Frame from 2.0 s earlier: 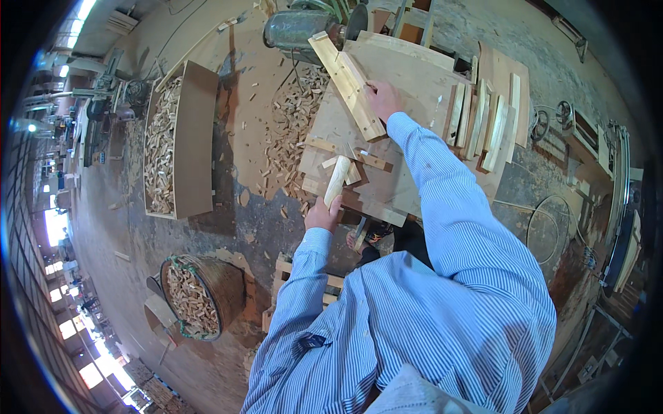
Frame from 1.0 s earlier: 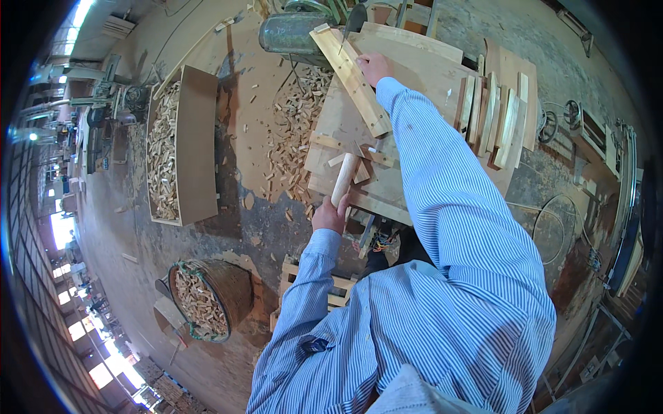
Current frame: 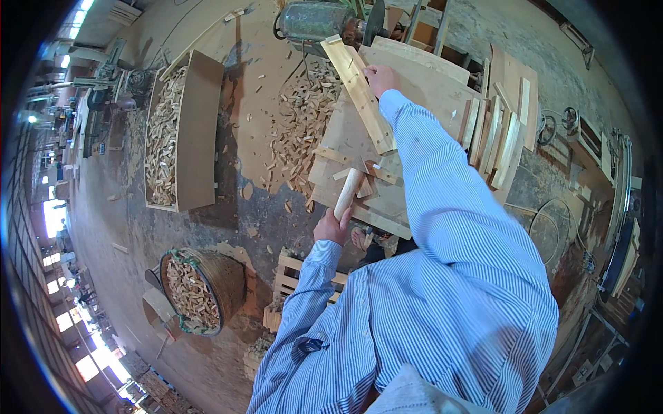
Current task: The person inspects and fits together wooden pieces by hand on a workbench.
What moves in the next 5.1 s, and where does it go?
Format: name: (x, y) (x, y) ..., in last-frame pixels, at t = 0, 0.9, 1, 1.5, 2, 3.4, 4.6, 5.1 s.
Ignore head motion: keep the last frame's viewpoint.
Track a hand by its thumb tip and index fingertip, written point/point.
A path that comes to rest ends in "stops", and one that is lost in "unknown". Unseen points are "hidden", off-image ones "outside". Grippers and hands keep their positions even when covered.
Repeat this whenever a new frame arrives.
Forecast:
sliding wooden saw table with handle and angled fence: (396, 135) (407, 108) (407, 109) (399, 148) (398, 161) (401, 148) (416, 107) (402, 134)
short wooden strip: (357, 61) (369, 42) (373, 44) (339, 169) (311, 264) hidden hidden hidden
short wooden strip: (470, 124) (470, 124) (470, 124) (470, 124) (470, 124) (380, 86) (379, 51) (368, 71)
left hand: (349, 210)/(335, 218) (360, 182)/(345, 191) (360, 183)/(345, 191) (338, 194)/(333, 189) (299, 256)/(306, 257) (343, 215)/(330, 221) (356, 178)/(341, 186) (347, 205)/(333, 211)
right hand: (364, 68)/(366, 69) (366, 45)/(372, 48) (369, 47)/(377, 50) (347, 175)/(348, 168) (350, 214)/(349, 202) (384, 108)/(391, 99) (384, 65)/(388, 66) (379, 85)/(380, 84)

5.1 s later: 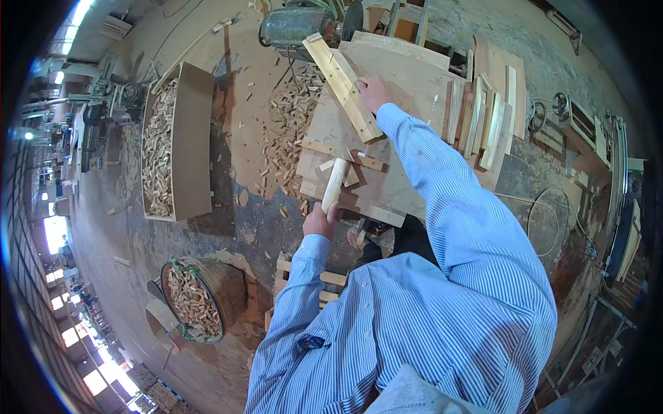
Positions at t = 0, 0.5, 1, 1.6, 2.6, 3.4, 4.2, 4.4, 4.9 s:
sliding wooden saw table with handle and angled fence: (380, 128) (379, 124) (388, 100) (380, 121) (382, 103) (378, 127) (367, 177) stops
short wooden strip: (348, 70) (339, 57) (350, 45) (350, 62) (346, 46) (380, 116) hidden hidden hidden
left hand: (335, 204)/(322, 211) (336, 204)/(323, 212) (341, 181)/(328, 189) (337, 197)/(324, 206) (342, 188)/(329, 197) (345, 190)/(334, 198) (312, 284)/(317, 285) (321, 271)/(327, 273) (171, 233)/(178, 230)
right hand: (359, 83)/(360, 83) (348, 69)/(349, 69) (355, 51)/(355, 51) (358, 72)/(359, 71) (347, 45)/(350, 48) (369, 118)/(373, 117) (336, 224)/(328, 198) (339, 225)/(330, 199) (339, 226)/(331, 204)

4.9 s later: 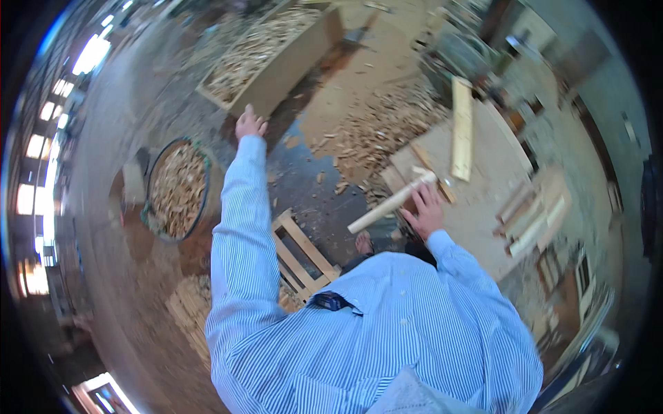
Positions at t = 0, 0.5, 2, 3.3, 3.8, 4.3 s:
sliding wooden saw table with handle and angled fence: (466, 186) (478, 190) (489, 163) (480, 166) (493, 157) (498, 154)
short wooden strip: hidden (521, 210) (480, 109) (474, 108) (484, 99) (493, 107)
left hand: (248, 106)/(253, 111) (381, 199)/(375, 198) (415, 192)/(396, 193) (407, 197)/(387, 198) (422, 187)/(403, 187) (430, 180)/(412, 179)
right hand: (405, 211)/(415, 190) (503, 221)/(513, 221) (477, 122)/(479, 123) (475, 120)/(474, 119) (484, 109)/(483, 108) (496, 112)/(496, 113)

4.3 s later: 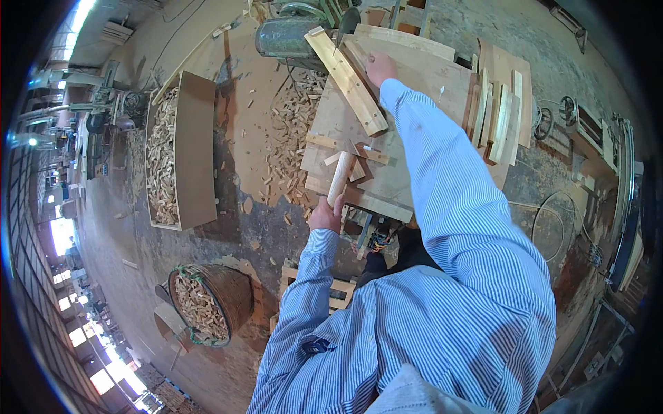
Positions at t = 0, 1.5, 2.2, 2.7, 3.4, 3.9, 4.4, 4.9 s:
sliding wooden saw table with handle and angled fence: (385, 120) (386, 117) (383, 153) (384, 167) (384, 167) (389, 167) (378, 159) (373, 157)
short wooden strip: (356, 55) (345, 50) (331, 173) hidden hidden hidden hidden hidden
short wooden strip: hidden hidden hidden hidden (474, 148) (470, 131) (398, 117) (344, 98)
left hand: (342, 196)/(329, 204) (341, 197)/(329, 205) (328, 205)/(323, 202) (308, 278)/(313, 277) (264, 232)/(268, 232) (315, 235)/(313, 232) (330, 227)/(320, 231) (334, 225)/(322, 232)
right hand: (363, 59)/(366, 57) (343, 52)/(346, 53) (331, 185)/(332, 177) (325, 251)/(324, 239) (437, 181)/(446, 175) (461, 158)/(463, 152) (407, 145)/(415, 133) (355, 122)/(363, 111)

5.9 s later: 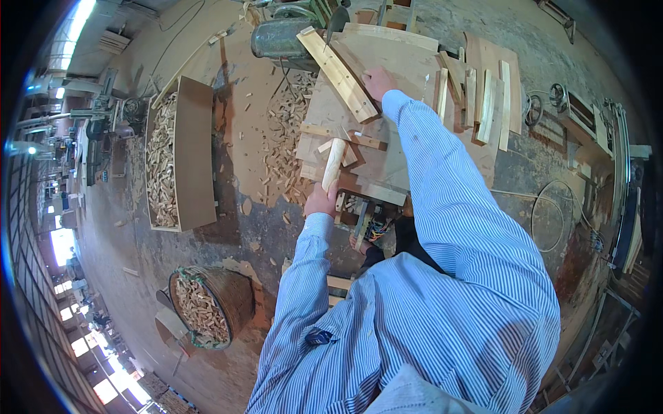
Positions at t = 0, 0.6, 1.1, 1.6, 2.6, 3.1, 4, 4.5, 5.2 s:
sliding wooden saw table with handle and angled fence: (377, 109) (365, 137) (370, 118) (376, 106) (364, 127) (375, 102) (358, 139) (363, 114) (370, 121)
short wooden strip: (349, 62) (330, 77) (333, 58) (348, 56) (327, 65) (343, 53) (324, 71) (328, 55) (354, 74)
left hand: (336, 182)/(323, 191) (332, 211)/(319, 219) (335, 194)/(322, 203) (336, 183)/(323, 191) (333, 207)/(321, 215) (336, 182)/(324, 192) (331, 217)/(320, 224) (334, 202)/(322, 210) (333, 200)/(321, 208)
right hand: (360, 81)/(365, 75) (346, 90)/(346, 90) (347, 72)/(347, 72) (360, 61)/(362, 62) (340, 76)/(341, 76) (351, 56)/(354, 57) (333, 78)/(335, 79) (335, 62)/(336, 64) (345, 73)/(352, 73)

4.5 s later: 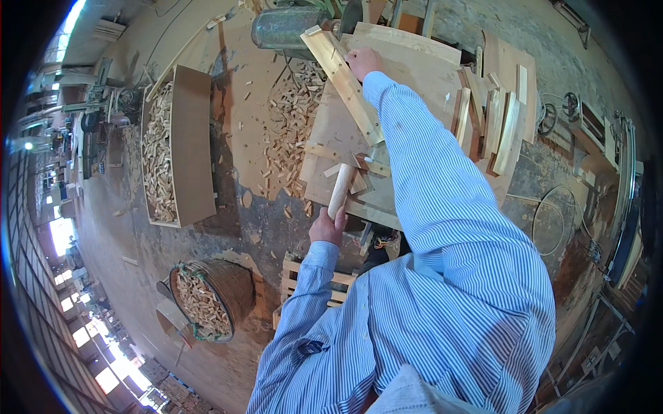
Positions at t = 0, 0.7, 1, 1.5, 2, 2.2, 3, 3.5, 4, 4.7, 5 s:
sliding wooden saw table with handle and angled fence: (384, 125) (393, 136) (383, 177) (370, 206) (370, 206) (370, 206) (385, 172) (375, 162) (388, 124) (392, 130) (381, 153)
short wooden strip: (341, 49) (370, 72) (333, 184) hidden hidden hidden hidden hidden hidden hidden hidden
short pale wooden strip: (463, 116) (463, 116) (463, 116) (463, 116) (463, 116) (463, 116) (380, 95) (343, 73) (347, 53) (360, 61) (342, 66)
left hand: (343, 208)/(329, 214) (342, 206)/(329, 213) (335, 209)/(326, 206) (309, 282)/(315, 281) (156, 242)/(160, 230) (192, 219)/(193, 208) (331, 223)/(322, 228) (337, 220)/(325, 225) (344, 196)/(331, 203) (343, 197)/(329, 204) (338, 215)/(326, 221)
right hand: (347, 56)/(349, 58) (360, 70)/(366, 70) (328, 188)/(334, 182) (315, 239)/(316, 228) (345, 234)/(346, 225) (366, 224)/(367, 212) (387, 123)/(394, 121) (346, 93)/(352, 89) (353, 67)/(360, 67) (370, 78)/(374, 69) (353, 85)/(355, 82)

